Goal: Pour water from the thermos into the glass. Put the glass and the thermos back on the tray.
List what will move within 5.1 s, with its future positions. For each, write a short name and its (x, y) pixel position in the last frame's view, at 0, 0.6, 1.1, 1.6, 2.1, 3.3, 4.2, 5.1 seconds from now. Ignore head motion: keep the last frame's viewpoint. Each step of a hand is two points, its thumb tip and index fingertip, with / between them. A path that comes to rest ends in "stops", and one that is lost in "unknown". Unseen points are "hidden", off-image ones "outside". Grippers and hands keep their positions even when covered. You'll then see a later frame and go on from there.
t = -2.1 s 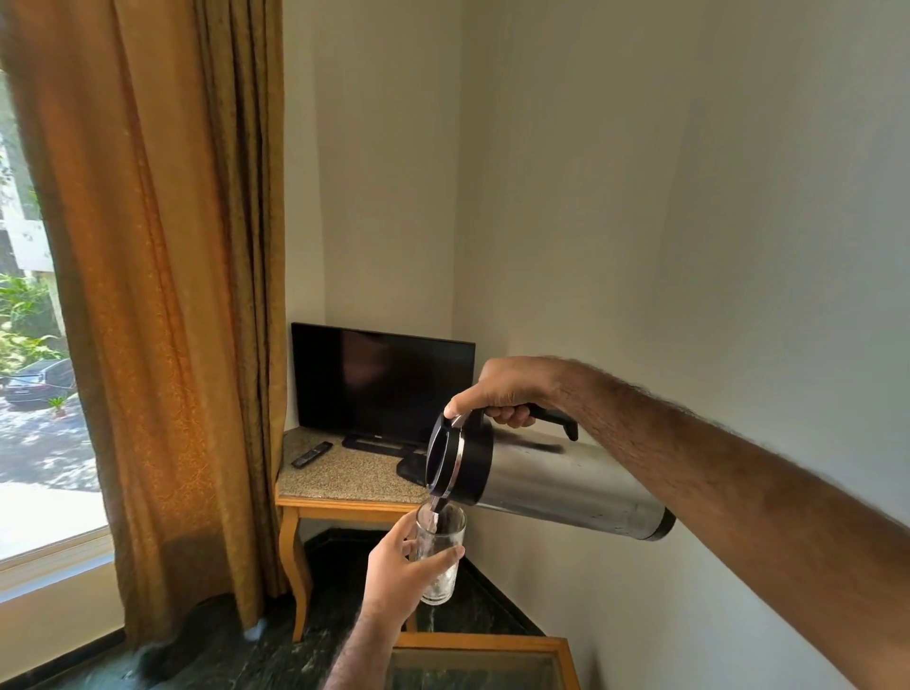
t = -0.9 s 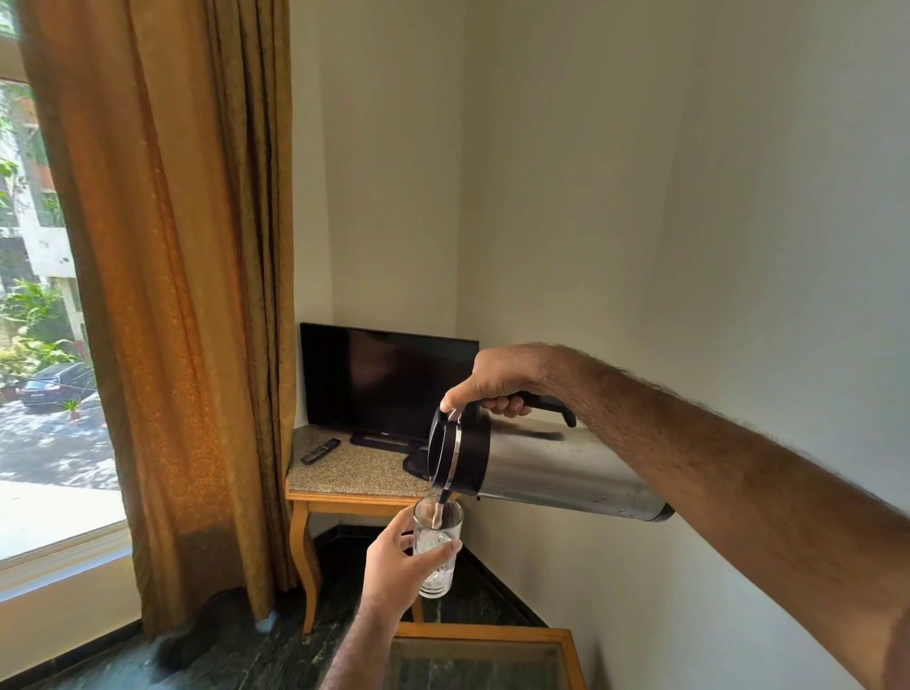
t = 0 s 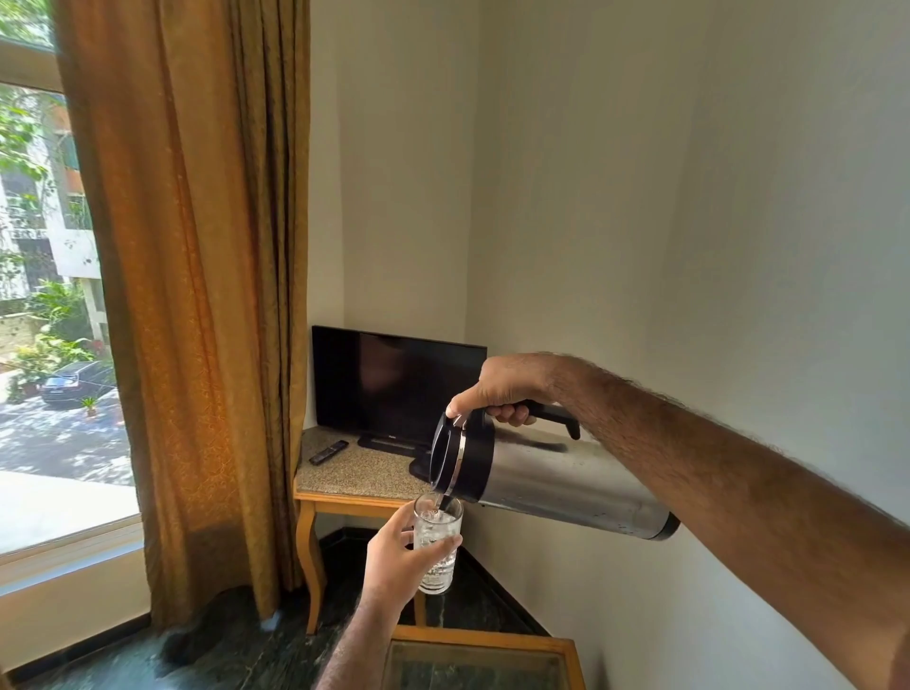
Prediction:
clear drinking glass: (437, 543) (439, 549) (438, 549) (434, 548) (432, 539) (427, 658) outside outside
steel thermos with black lid: (549, 479) (548, 481) (544, 482) (542, 488) (528, 513) (539, 631) outside outside
left hand: (460, 543)/(440, 512) (462, 547)/(440, 515) (460, 549)/(437, 515) (458, 548)/(435, 510) (455, 541)/(429, 508) (446, 680)/(426, 644) outside outside
right hand: (452, 412)/(487, 419) (449, 413)/(491, 413) (447, 414)/(490, 416) (446, 416)/(492, 419) (485, 412)/(529, 433) (585, 641)/(574, 645) outside outside

